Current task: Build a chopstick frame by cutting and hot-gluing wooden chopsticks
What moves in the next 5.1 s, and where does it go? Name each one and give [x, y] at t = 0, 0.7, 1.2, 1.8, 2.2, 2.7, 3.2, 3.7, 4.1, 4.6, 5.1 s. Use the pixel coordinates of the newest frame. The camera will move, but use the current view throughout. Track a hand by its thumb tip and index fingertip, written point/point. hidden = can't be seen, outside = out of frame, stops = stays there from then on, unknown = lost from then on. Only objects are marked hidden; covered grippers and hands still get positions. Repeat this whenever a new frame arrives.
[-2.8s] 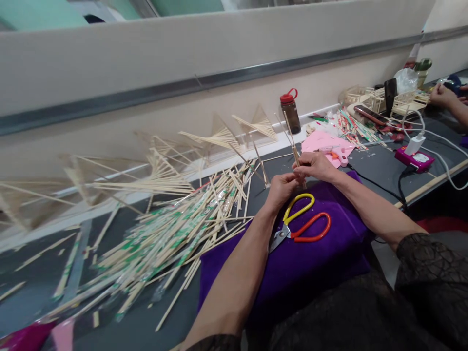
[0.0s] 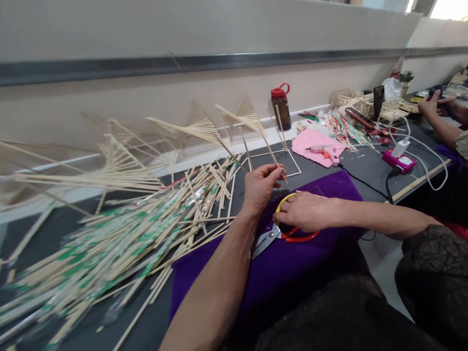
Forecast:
scissors with red and yellow handles: [282, 231] [348, 186] [340, 185] stops
single wooden chopstick: [275, 159] [243, 139] [202, 233] [234, 248] [225, 238] [201, 215] [268, 157] [265, 160] [262, 158] [269, 155] [278, 158]
left hand: [284, 168]/[283, 168] [265, 160]/[265, 160] [215, 256]/[222, 251] [213, 283]/[220, 271] [209, 267]/[214, 260] [217, 238]/[221, 232] [279, 171]/[279, 172] [275, 175]/[276, 175] [271, 173]/[272, 172] [275, 176]/[278, 175] [281, 178]/[284, 178]
right hand: [287, 221]/[280, 221] [355, 183]/[348, 170] [340, 195]/[341, 188] [281, 263]/[263, 238] [276, 254]/[257, 232] [267, 255]/[255, 228] [270, 225]/[268, 225] [271, 217]/[269, 216] [272, 209]/[271, 207] [311, 166]/[307, 164] [327, 156]/[334, 159]

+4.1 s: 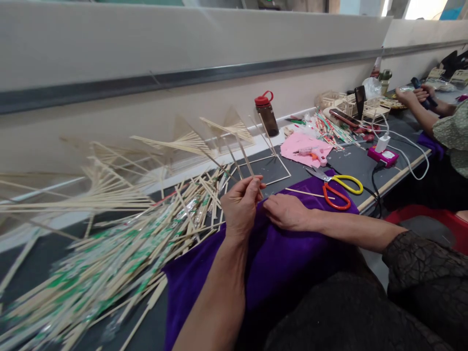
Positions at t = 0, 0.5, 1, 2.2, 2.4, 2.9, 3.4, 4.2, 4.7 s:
pink hot glue gun: [312, 153] [312, 153] [315, 153] [313, 117] [297, 106] [280, 130] [311, 146] [314, 154] [307, 151]
single wooden chopstick: [249, 165] [256, 162] [265, 163] [231, 163] [201, 164] [234, 167] [305, 197] [301, 219] [301, 219]
left hand: [259, 179]/[261, 178] [263, 181]/[267, 180] [270, 182]/[274, 182] [251, 176]/[254, 176] [231, 176]/[238, 174] [252, 178]/[257, 179] [301, 211]/[304, 215] [290, 213]/[292, 211] [236, 200]/[234, 199]
right hand: [265, 213]/[264, 212] [300, 168]/[296, 167] [316, 157]/[323, 159] [314, 123]/[318, 130] [300, 121]/[304, 127] [279, 141]/[293, 139] [307, 153]/[317, 152] [316, 152]/[321, 150] [280, 156]/[278, 149]

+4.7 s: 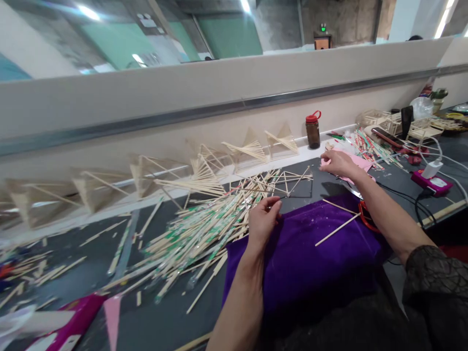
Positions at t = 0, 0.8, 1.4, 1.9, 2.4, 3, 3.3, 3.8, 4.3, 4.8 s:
square chopstick frame with uprights: [293, 182] [293, 182] [300, 183] [303, 184] stops
pink cloth mat: [355, 161] [355, 161] [337, 168] [341, 165] [346, 161] stops
left hand: [284, 201]/[281, 199] [293, 192]/[293, 182] [302, 195]/[304, 191] [307, 197]/[308, 198] [306, 198]/[308, 202] stops
right hand: [322, 167]/[321, 161] [318, 169]/[317, 171] [323, 155]/[322, 154] unknown

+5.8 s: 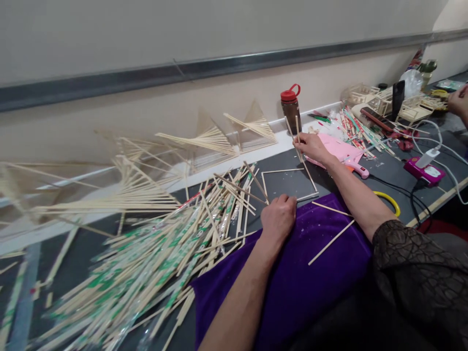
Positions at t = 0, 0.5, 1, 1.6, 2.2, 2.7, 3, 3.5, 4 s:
square chopstick frame with uprights: [291, 179] [298, 173] [299, 168] [298, 168] [297, 168] [298, 170] [299, 171] [299, 170] [301, 167]
left hand: [294, 201]/[293, 206] [295, 176]/[296, 174] [289, 164]/[287, 167] [288, 163]/[286, 166] [288, 164]/[287, 166] [289, 165]/[289, 167] [293, 165]/[293, 166] [289, 167]/[291, 165] [292, 168]/[294, 166]

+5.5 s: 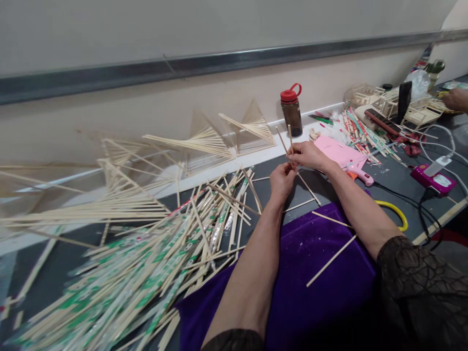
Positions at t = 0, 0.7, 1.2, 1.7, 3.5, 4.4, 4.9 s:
square chopstick frame with uprights: [296, 174] [291, 166] [290, 166] hidden [284, 163] stops
right hand: [292, 158]/[289, 161] [297, 170]/[292, 169] [300, 162]/[299, 164] [324, 118]/[320, 121] [356, 125]/[352, 123] [364, 102]/[369, 116] [324, 170]/[329, 173]

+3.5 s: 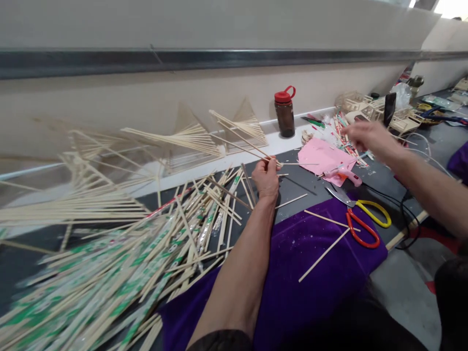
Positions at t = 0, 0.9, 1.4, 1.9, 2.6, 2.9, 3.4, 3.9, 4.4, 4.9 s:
square chopstick frame with uprights: [276, 164] [277, 164] [277, 165] [278, 163] [279, 161] [280, 163] [279, 165] [281, 165] [285, 164] [291, 168]
left hand: [273, 159]/[275, 158] [272, 160]/[274, 160] [272, 160]/[275, 160] [273, 160]/[276, 160] [275, 160]/[278, 159] [275, 161]/[278, 160] [274, 162]/[278, 162] [278, 163]/[281, 163] [282, 163]/[285, 163] [291, 166]/[292, 165]
right hand: [346, 129]/[343, 128] [355, 110]/[358, 122] [315, 170]/[321, 174] [318, 164]/[320, 171] [320, 163]/[320, 168] [324, 167]/[321, 170] [337, 129]/[335, 137] unknown

